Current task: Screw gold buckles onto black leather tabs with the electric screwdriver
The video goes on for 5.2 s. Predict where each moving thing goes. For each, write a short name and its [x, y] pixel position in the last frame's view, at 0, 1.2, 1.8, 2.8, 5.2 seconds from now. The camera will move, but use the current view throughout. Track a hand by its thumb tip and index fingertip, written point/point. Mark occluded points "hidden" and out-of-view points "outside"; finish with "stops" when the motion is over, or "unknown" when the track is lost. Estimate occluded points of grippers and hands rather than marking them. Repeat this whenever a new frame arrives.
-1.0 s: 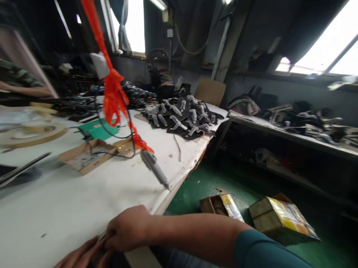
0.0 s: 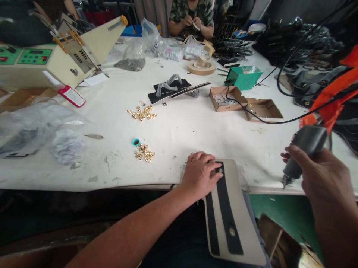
gray electric screwdriver: [303, 151] [286, 138] [273, 154] [272, 149] [277, 147]
black leather panel with wrapped handle and striped beige back: [230, 214] [229, 212] [230, 213] [227, 214] [331, 230]
left hand: [222, 174]/[221, 166] [222, 174]/[222, 166] [222, 174]/[222, 166] [221, 174]/[221, 169] [224, 165]/[216, 159]
right hand: [287, 149]/[288, 148] [249, 139]/[254, 147] [234, 155]/[244, 158] [229, 156]/[237, 161] outside

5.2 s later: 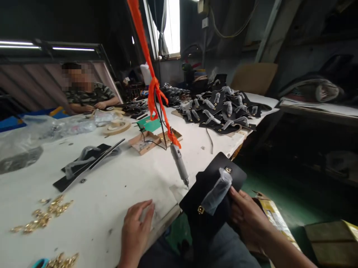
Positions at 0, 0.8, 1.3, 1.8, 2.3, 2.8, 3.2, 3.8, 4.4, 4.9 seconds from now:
black leather panel with wrapped handle and striped beige back: [213, 195] [180, 230] [150, 233] [153, 233] [160, 243] [162, 242] [159, 236] [160, 226] [158, 250] [159, 254]
left hand: [153, 205]/[152, 202] [147, 216]/[158, 206] [141, 231]/[152, 214] [146, 232]/[158, 219] [148, 227]/[160, 218] [146, 219]/[156, 209] [144, 214]/[152, 204] [154, 226]/[166, 217] [147, 230]/[161, 231] [140, 227]/[154, 219]
right hand: [230, 186]/[235, 200] [185, 214]/[201, 225] [148, 217]/[151, 213] [155, 214]/[151, 212] [161, 211]/[153, 214] [170, 204]/[158, 203] [176, 207]/[176, 192] [163, 208]/[160, 206] [163, 213]/[156, 213] [167, 208]/[155, 204]

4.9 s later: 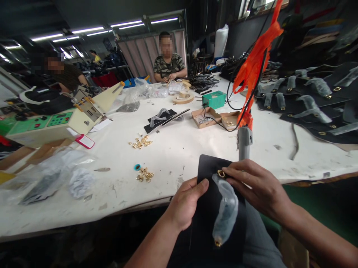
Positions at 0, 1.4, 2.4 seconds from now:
black leather panel with wrapped handle and striped beige back: [220, 208] [205, 172] [209, 181]
left hand: [210, 179]/[218, 180] [211, 182]/[215, 189] [212, 184]/[213, 191]
right hand: [231, 179]/[224, 170] [222, 199]/[223, 195] [225, 208]/[224, 207]

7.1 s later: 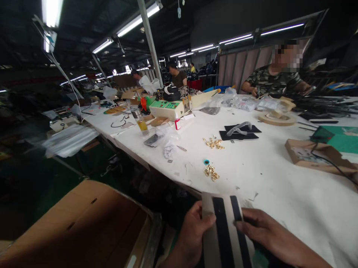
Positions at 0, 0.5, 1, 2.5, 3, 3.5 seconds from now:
black leather panel with wrapped handle and striped beige back: [225, 232] [212, 231] [212, 230] hidden hidden [230, 240]
small gold buckle: hidden hidden [214, 176] hidden hidden [262, 234]
left hand: [217, 216]/[215, 207] [204, 214]/[208, 213] [205, 213]/[210, 212] unknown
right hand: [237, 220]/[230, 225] [216, 175]/[216, 175] [215, 174]/[215, 176] unknown

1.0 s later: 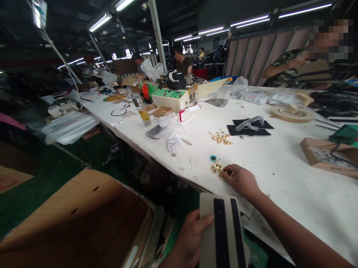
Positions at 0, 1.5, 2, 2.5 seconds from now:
black leather panel with wrapped handle and striped beige back: [222, 234] hidden hidden [246, 250]
small gold buckle: [222, 173] hidden hidden [288, 250]

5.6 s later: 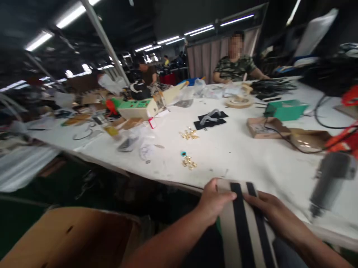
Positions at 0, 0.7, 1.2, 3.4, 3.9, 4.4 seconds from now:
black leather panel with wrapped handle and striped beige back: [245, 226] [250, 232] [251, 233] hidden hidden [249, 233]
left hand: [244, 198]/[234, 185] [243, 191]/[238, 180] [241, 192]/[239, 181] [252, 195]/[244, 194] [249, 195]/[244, 192] [250, 200]/[247, 189]

